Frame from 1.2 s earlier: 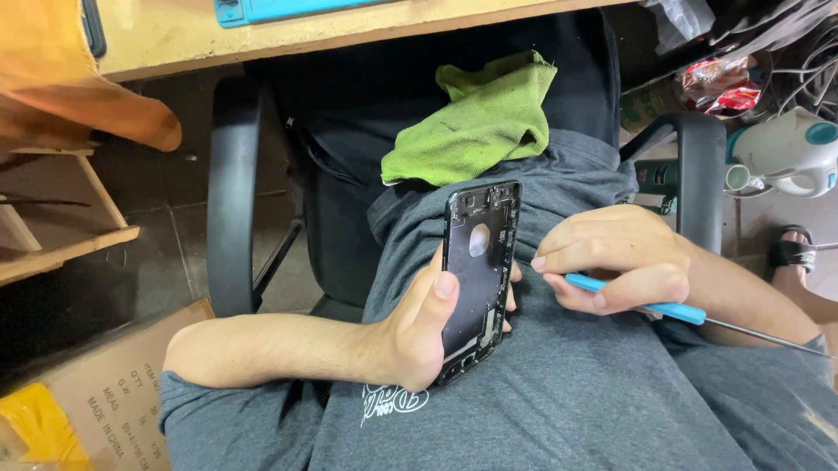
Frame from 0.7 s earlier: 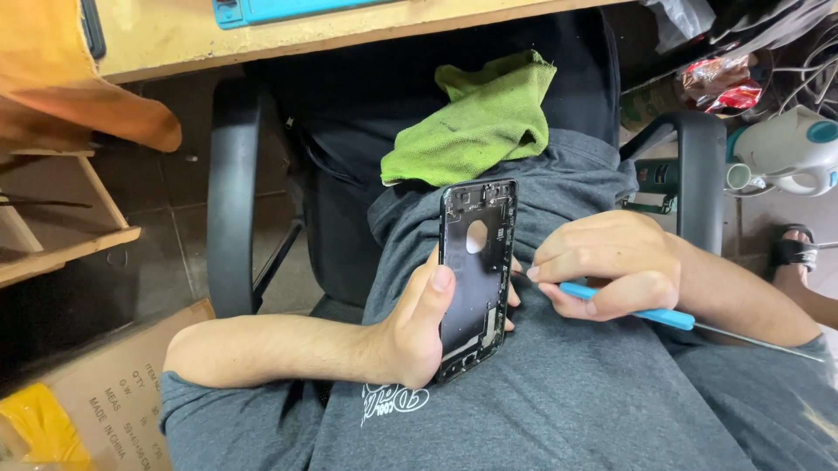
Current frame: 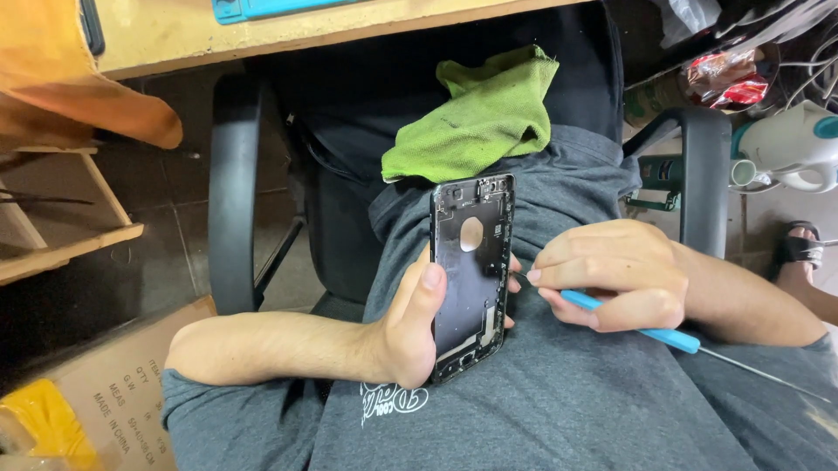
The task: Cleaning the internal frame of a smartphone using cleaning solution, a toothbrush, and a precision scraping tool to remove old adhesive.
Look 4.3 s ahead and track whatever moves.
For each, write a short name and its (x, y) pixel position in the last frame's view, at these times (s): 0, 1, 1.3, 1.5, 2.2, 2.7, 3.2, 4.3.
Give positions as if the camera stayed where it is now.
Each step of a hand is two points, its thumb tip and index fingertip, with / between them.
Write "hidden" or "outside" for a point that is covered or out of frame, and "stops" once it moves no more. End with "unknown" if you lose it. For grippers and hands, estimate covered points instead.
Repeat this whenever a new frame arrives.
blue-handled precision scraping tool: (652, 328) (667, 315) (666, 320) (665, 323) (671, 318) (670, 324) (674, 335) (666, 343)
left hand: (441, 266)/(507, 256) (441, 269)/(516, 267) (440, 268)/(516, 268) (441, 269)/(518, 269) (437, 268)/(509, 259) stops
right hand: (541, 292)/(563, 291) (548, 291)/(558, 286) (546, 293)/(573, 294) (547, 298)/(577, 300) (549, 294)/(564, 292) (549, 303)/(570, 301) (557, 312)/(552, 297) (551, 314)/(565, 309)

